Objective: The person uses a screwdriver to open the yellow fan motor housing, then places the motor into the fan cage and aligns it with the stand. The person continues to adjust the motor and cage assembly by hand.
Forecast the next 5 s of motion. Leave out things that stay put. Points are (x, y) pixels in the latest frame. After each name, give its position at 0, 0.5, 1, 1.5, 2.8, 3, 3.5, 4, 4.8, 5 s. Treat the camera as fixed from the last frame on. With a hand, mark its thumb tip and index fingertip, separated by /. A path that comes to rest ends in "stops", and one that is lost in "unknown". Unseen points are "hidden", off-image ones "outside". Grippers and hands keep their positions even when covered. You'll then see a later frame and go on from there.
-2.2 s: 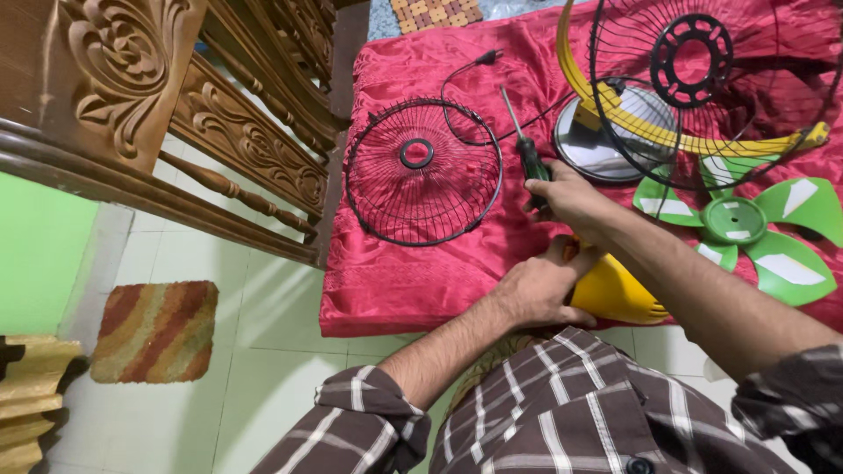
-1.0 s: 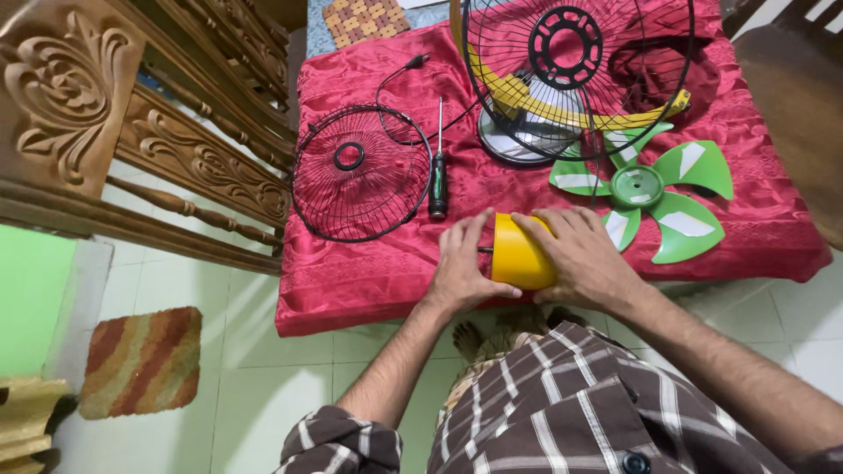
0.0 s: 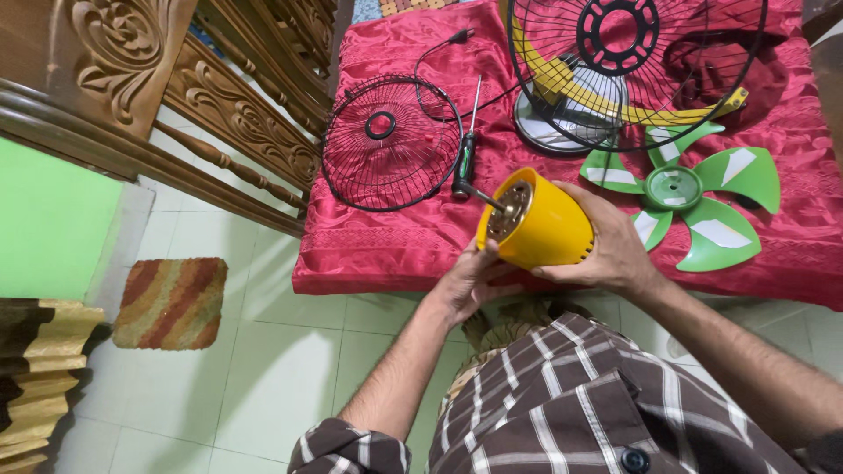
yellow fan motor housing: (540, 222) (525, 208) (514, 190) (518, 187) (494, 171) (478, 184) (478, 152) (472, 176) (502, 85) (505, 82)
large black fan cage on yellow stand: (618, 32) (618, 32) (618, 32) (618, 32) (618, 32) (618, 32) (618, 32) (618, 32) (637, 13) (635, 21)
left hand: (490, 244)/(507, 227) (463, 178)/(474, 185) (467, 182)/(503, 177) (458, 174)/(519, 167) (457, 141)/(453, 127) (438, 127)/(479, 151) (412, 151)/(468, 157) (454, 178)/(449, 156) (506, 83)/(474, 92) (508, 79)/(471, 96)
right hand: (539, 271)/(553, 186) (523, 235)/(553, 176) (513, 246)/(497, 142) (505, 226)/(516, 130) (523, 170)/(502, 172) (504, 182)/(489, 162) (510, 162)/(484, 148) (496, 176)/(494, 148) outside outside

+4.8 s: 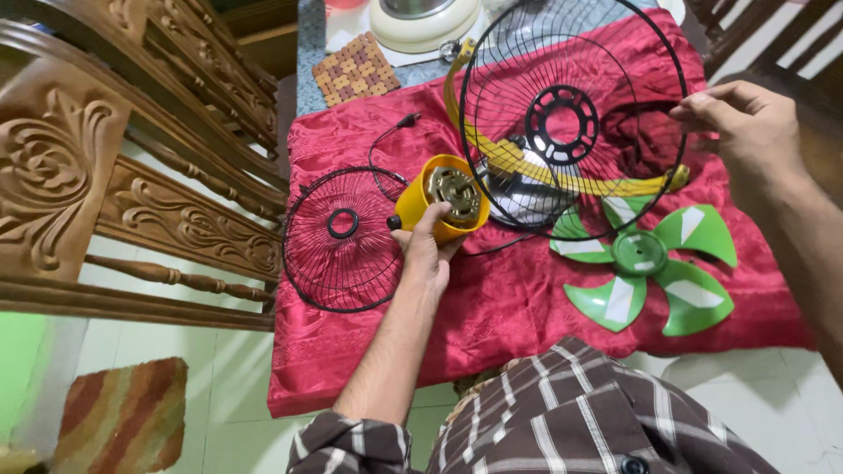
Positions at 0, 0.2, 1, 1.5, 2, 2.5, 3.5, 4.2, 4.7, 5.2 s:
yellow fan motor housing: (443, 200) (445, 193) (426, 206) (461, 186) (474, 178) (470, 173) (490, 183) (508, 176) (513, 196) (514, 202)
large black fan cage on yellow stand: (561, 125) (560, 123) (560, 124) (544, 154) (539, 169) (510, 165) (501, 178) (520, 172) (528, 175) (531, 180)
left hand: (444, 206)/(416, 202) (446, 197)/(415, 203) (422, 216)/(398, 222) (454, 195)/(435, 198) (475, 184)/(440, 178) (451, 179)/(464, 174) (469, 195)/(482, 184) (480, 195)/(481, 176) (476, 199)/(485, 206) (474, 195)/(479, 206)
right hand: (698, 100)/(693, 103) (674, 89)/(697, 77) (638, 89)/(621, 111) (615, 123)/(603, 142) (620, 146)/(602, 164) (598, 163)/(577, 175) (593, 172)/(569, 185) (591, 183)/(581, 181) (595, 185)/(580, 187) (650, 185)/(655, 190)

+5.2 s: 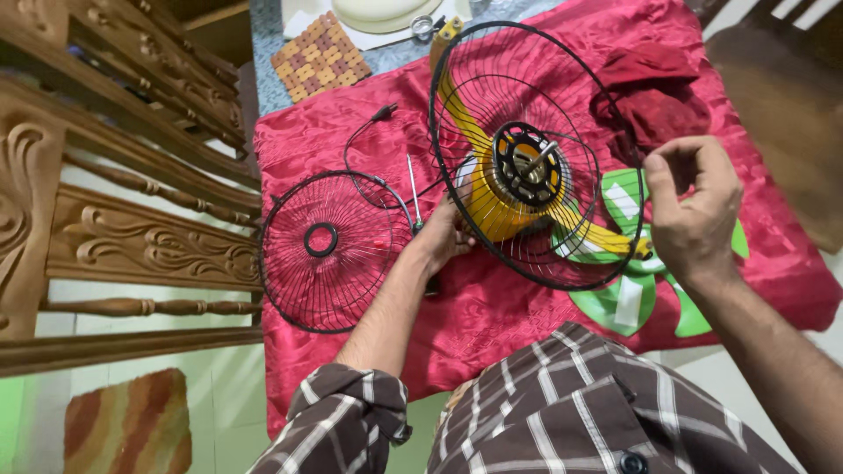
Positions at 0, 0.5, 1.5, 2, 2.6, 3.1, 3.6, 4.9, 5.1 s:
yellow fan motor housing: (511, 188) (515, 177) (513, 175) (521, 182) (559, 164) (559, 155) (543, 158) (558, 160) (555, 161)
large black fan cage on yellow stand: (528, 166) (539, 149) (541, 152) (552, 148) (621, 124) (607, 125) (582, 147) stops
left hand: (467, 186)/(473, 195) (466, 176)/(485, 195) (469, 176)/(483, 188) (477, 140)/(462, 118) (489, 133)/(489, 125) (494, 155)/(489, 142) (473, 174)/(469, 158) (471, 164)/(464, 149) (493, 163)/(471, 160)
right hand: (664, 165)/(669, 170) (543, 287)/(546, 276) (475, 221)/(522, 188) (493, 219)/(519, 190) (545, 198)/(557, 169) (535, 188)/(558, 158) (502, 184)/(522, 149) (526, 208)/(553, 169) (524, 211)/(555, 166)

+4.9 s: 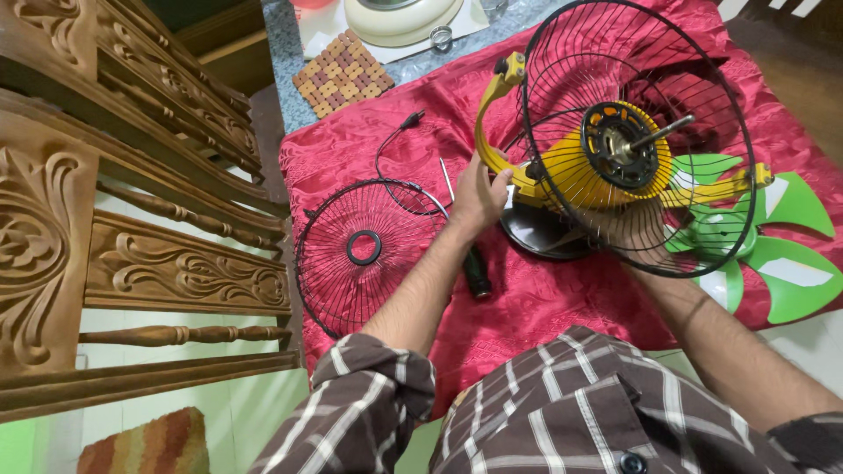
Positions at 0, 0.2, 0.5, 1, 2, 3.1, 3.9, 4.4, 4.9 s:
yellow fan motor housing: (599, 161) (599, 162) (603, 164) (593, 186) (571, 192) (587, 211) (570, 228) (555, 219) (562, 216)
large black fan cage on yellow stand: (620, 146) (620, 149) (608, 154) (604, 174) (575, 184) (586, 207) (571, 223) (555, 213) (566, 213)
left hand: (509, 170)/(500, 155) (533, 167)/(505, 167) (548, 148)/(594, 156) (545, 163)/(605, 157) (514, 179)/(568, 169) (532, 198)/(575, 190) (517, 221)/(556, 202) (498, 237)/(543, 212) (505, 231)/(543, 212)
right hand: (570, 212)/(592, 171) (568, 214)/(596, 167) (566, 230)/(573, 195) (592, 282)/(601, 233) (703, 175)/(687, 145) (703, 172)/(676, 170) (772, 163)/(666, 206) (675, 140)/(606, 184) (708, 125)/(603, 183)

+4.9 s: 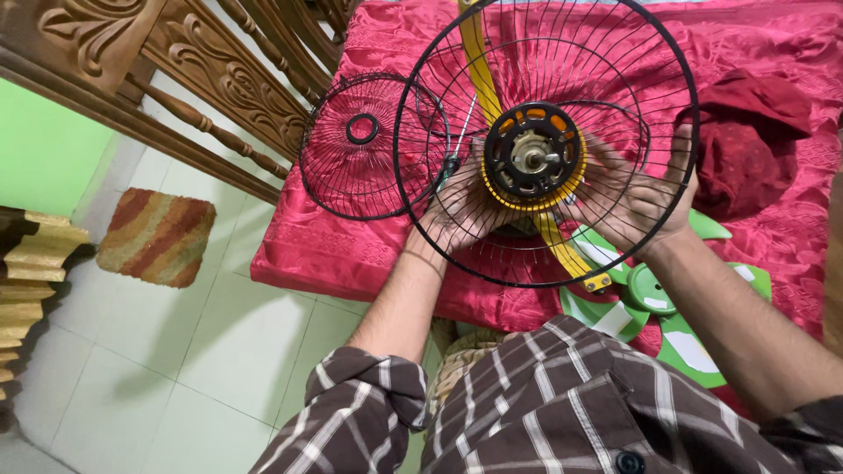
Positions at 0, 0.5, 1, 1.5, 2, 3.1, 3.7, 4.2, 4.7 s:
yellow fan motor housing: (532, 159) (531, 162) (523, 156) (521, 139) (524, 147) (527, 153) (530, 154) (526, 160) (519, 157)
large black fan cage on yellow stand: (533, 154) (531, 157) (524, 152) (523, 133) (526, 143) (523, 149) (527, 150) (522, 154) (515, 150)
left hand: (476, 146)/(519, 148) (471, 147)/(518, 153) (471, 155)/(509, 147) (456, 138)/(511, 137) (464, 140)/(508, 137) (472, 143)/(510, 141) (479, 129)/(515, 140) (418, 160)/(481, 152) (335, 140)/(394, 95)
right hand: (700, 127)/(578, 139) (660, 129)/(585, 128) (662, 132)/(580, 133) (688, 110)/(615, 100) (647, 134)/(623, 121) (645, 119)/(617, 114) (706, 94)/(618, 110) (614, 147)/(584, 137) (561, 130)/(530, 126)

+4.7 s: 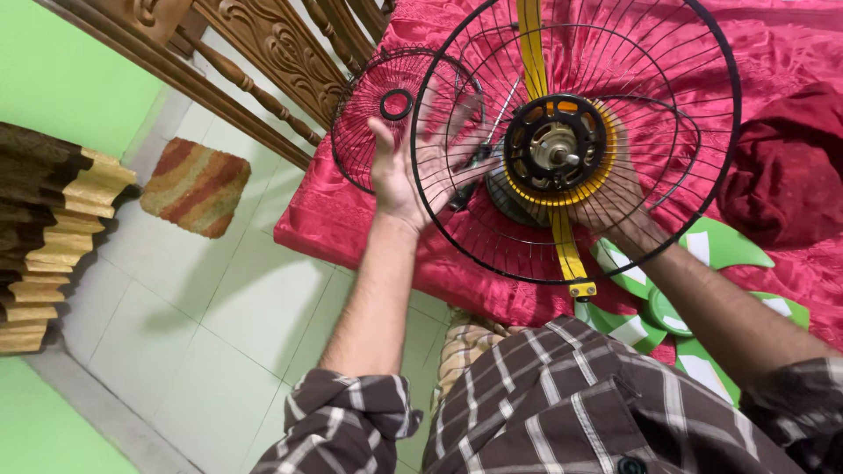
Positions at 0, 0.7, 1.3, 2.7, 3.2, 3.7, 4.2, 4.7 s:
yellow fan motor housing: (558, 154) (561, 148) (575, 134) (571, 159) (576, 153) (578, 148) (568, 149) (568, 161)
large black fan cage on yellow stand: (555, 146) (562, 145) (572, 151) (576, 153) (577, 156) (576, 155) (566, 155) (568, 156)
left hand: (368, 119)/(434, 77) (460, 89)/(481, 22) (459, 97)/(498, 20) (479, 114)/(495, 60) (482, 115)/(493, 95) (472, 120)/(488, 96) (454, 129)/(470, 99) (447, 148)/(475, 101)
right hand: (607, 130)/(575, 123) (547, 184)/(555, 130) (565, 153)/(596, 96) (606, 147)/(591, 121) (609, 146)/(602, 110) (558, 199)/(605, 118) (553, 197)/(585, 115) (571, 196)/(579, 140)

